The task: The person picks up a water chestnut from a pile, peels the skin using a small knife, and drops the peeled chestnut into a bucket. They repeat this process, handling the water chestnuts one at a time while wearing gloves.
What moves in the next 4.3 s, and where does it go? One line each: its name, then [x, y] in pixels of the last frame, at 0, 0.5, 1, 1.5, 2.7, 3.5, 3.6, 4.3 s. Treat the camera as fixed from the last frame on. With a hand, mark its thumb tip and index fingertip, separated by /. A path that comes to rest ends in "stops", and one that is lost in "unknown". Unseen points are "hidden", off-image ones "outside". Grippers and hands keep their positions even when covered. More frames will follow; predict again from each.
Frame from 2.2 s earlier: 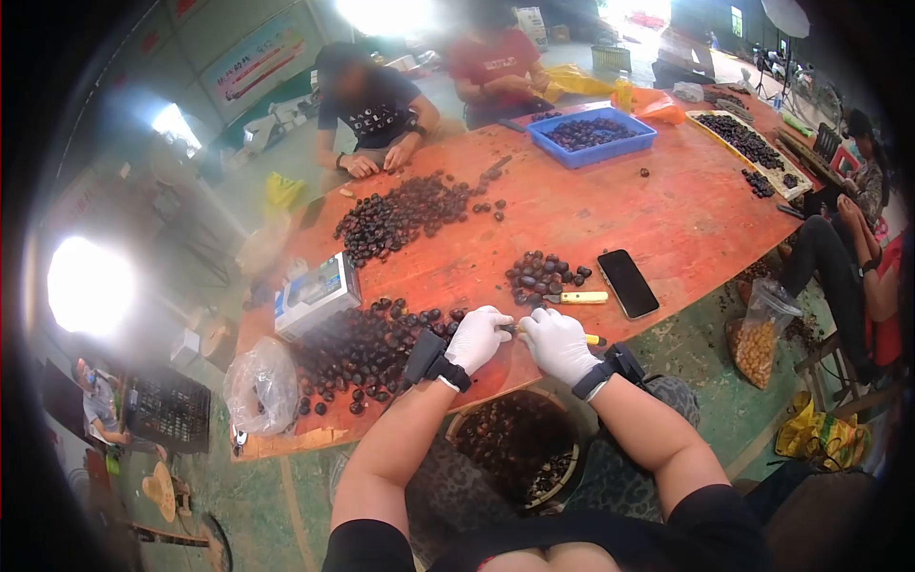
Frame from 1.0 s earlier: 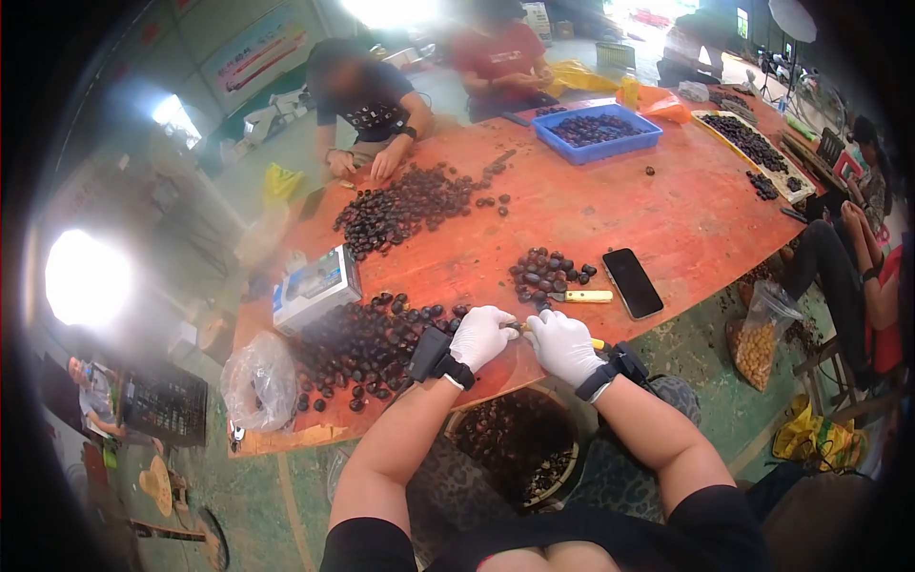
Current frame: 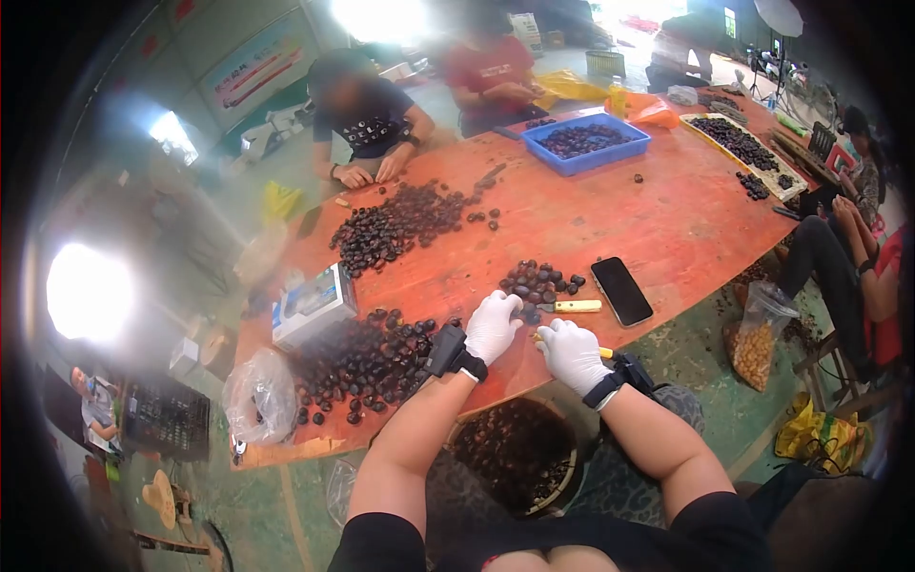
left hand: [514, 320]/[515, 308] [503, 342]/[507, 329] [509, 350]/[512, 334] [511, 351]/[505, 337] [512, 310]/[504, 301] [509, 349]/[511, 336] stops

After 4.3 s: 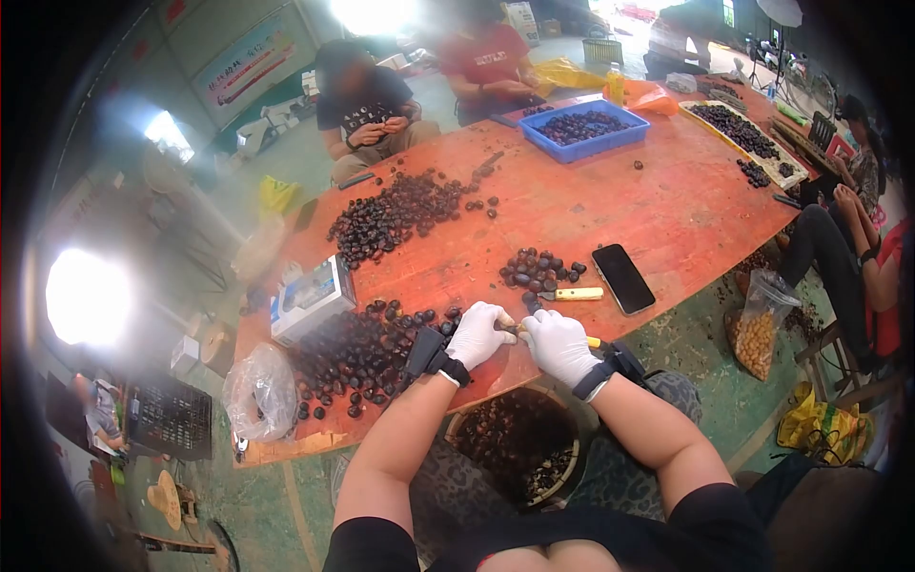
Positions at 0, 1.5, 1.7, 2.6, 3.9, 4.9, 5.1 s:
small yellow-handled peeling knife: [592, 342] [613, 337] [600, 335] [599, 345] [612, 341] [611, 339] [600, 338]
left hand: [511, 341]/[505, 327] [513, 344]/[514, 329] [517, 342]/[513, 326] [514, 342]/[507, 327] [437, 302]/[434, 301] [515, 338]/[518, 319] [513, 338]/[514, 324]
right hand: [529, 335]/[531, 330] [542, 334]/[549, 327] [531, 337]/[537, 330] [536, 340]/[540, 337] [542, 335]/[550, 328] [541, 334]/[547, 326] [529, 337]/[536, 331]

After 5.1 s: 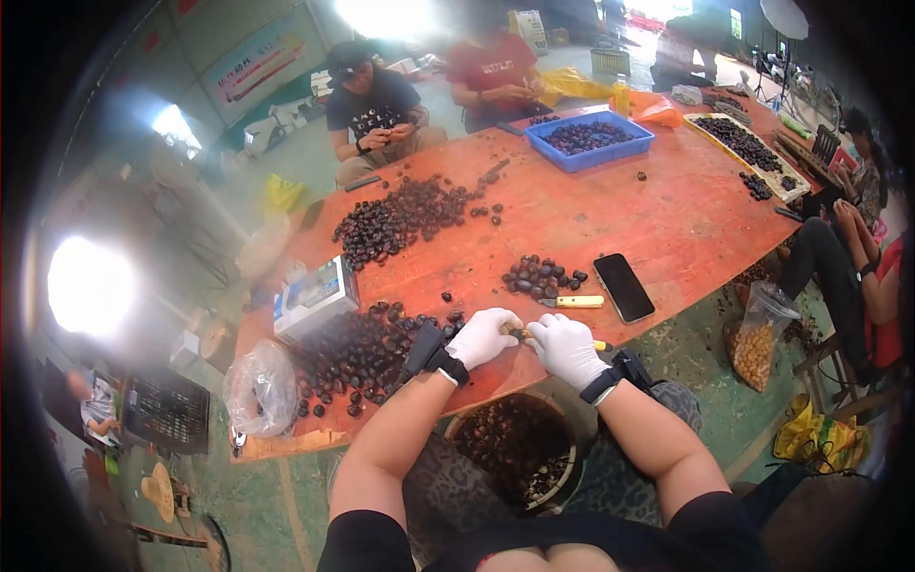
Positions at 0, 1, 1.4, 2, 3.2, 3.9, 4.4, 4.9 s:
left hand: [514, 342]/[515, 329] [491, 329]/[496, 323] [515, 295]/[509, 281] [518, 341]/[519, 326] [502, 315]/[506, 303] [504, 330]/[510, 318] [512, 339]/[512, 324] [513, 341]/[505, 326]
right hand: [529, 342]/[536, 336] [548, 342]/[553, 337] [548, 339]/[555, 334] [533, 341]/[538, 332] [545, 338]/[553, 332] [542, 334]/[547, 325] [529, 336]/[532, 332] [526, 339]/[532, 335]

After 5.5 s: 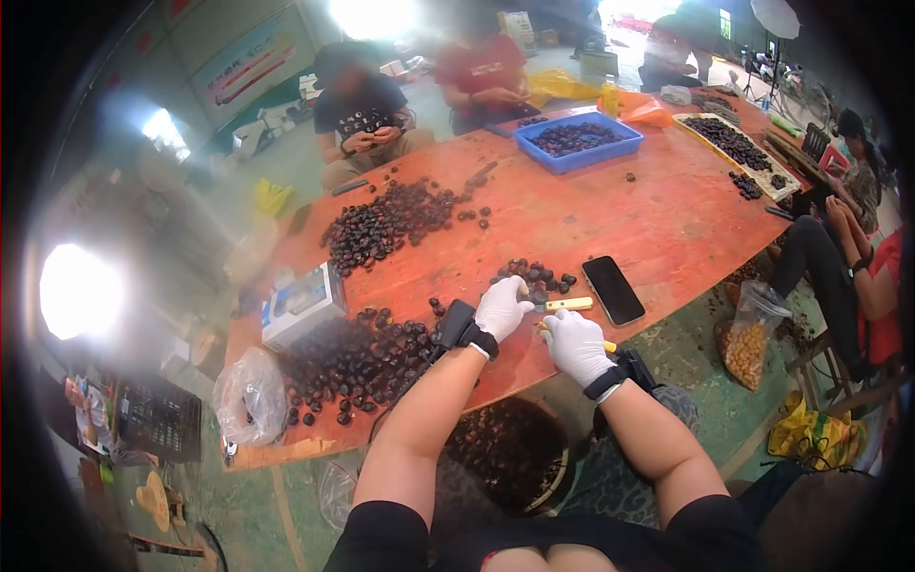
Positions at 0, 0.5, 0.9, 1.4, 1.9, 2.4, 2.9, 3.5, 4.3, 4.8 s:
small yellow-handled peeling knife: [609, 346] [596, 350] [587, 349] [591, 347] [599, 353] [607, 347] [602, 347] [592, 339] [594, 348] [602, 345]
left hand: [528, 304]/[519, 291] [500, 344]/[499, 327] [504, 351]/[503, 331] [505, 354]/[498, 335] [492, 343]/[491, 334] [503, 288]/[491, 270] [511, 330]/[514, 317] [508, 333]/[509, 319] [504, 334]/[501, 325] [501, 281]/[499, 253]
right hand: [543, 334]/[550, 327] [527, 342]/[533, 334] [515, 346]/[522, 339] [523, 343]/[528, 337] [534, 349]/[537, 344] [538, 339]/[544, 333] [535, 336]/[540, 329] [528, 332]/[532, 328] [535, 338]/[537, 335] [539, 330]/[542, 326]

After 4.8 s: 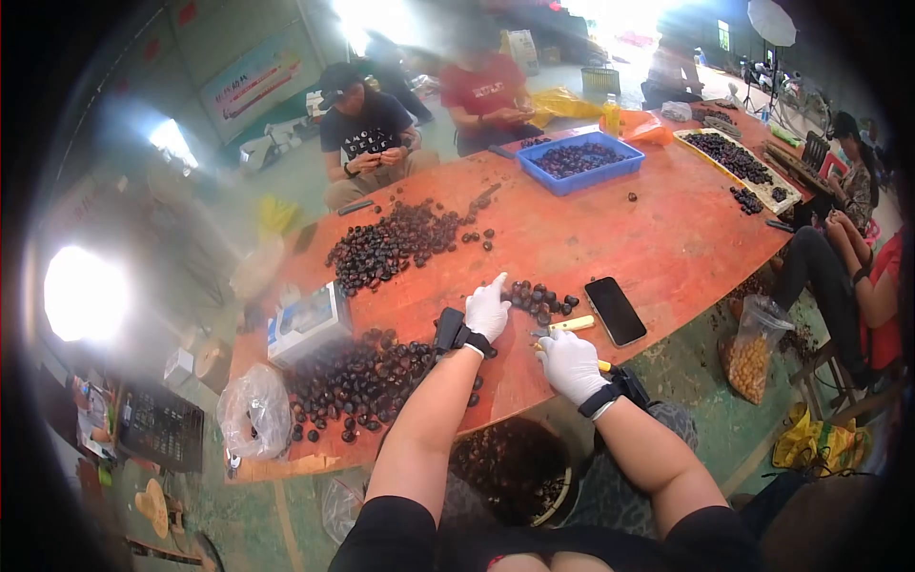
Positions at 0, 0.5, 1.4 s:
left hand: [505, 303]/[503, 275] [517, 355]/[519, 339] [516, 361]/[506, 343]

